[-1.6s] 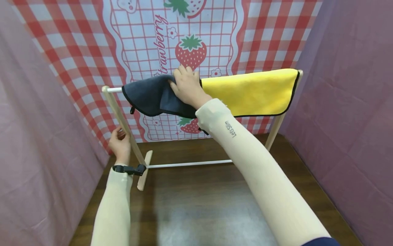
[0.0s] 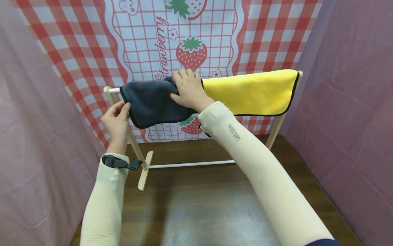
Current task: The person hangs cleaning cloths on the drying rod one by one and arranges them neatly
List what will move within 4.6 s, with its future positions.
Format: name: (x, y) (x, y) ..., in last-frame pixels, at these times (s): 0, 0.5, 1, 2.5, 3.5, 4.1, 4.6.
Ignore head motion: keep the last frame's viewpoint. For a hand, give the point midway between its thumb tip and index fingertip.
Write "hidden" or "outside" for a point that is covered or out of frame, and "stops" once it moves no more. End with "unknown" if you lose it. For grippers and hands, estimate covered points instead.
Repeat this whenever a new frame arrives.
left hand: (133, 102) (132, 100) (130, 101) (109, 99) (112, 105) (116, 107) (118, 109)
right hand: (177, 89) (178, 88) (202, 74) (205, 86) (204, 96) stops

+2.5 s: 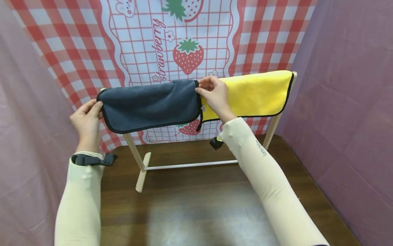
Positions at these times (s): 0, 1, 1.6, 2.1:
left hand: (106, 101) (110, 107) (113, 108) (115, 110)
right hand: (201, 87) (201, 97) stops

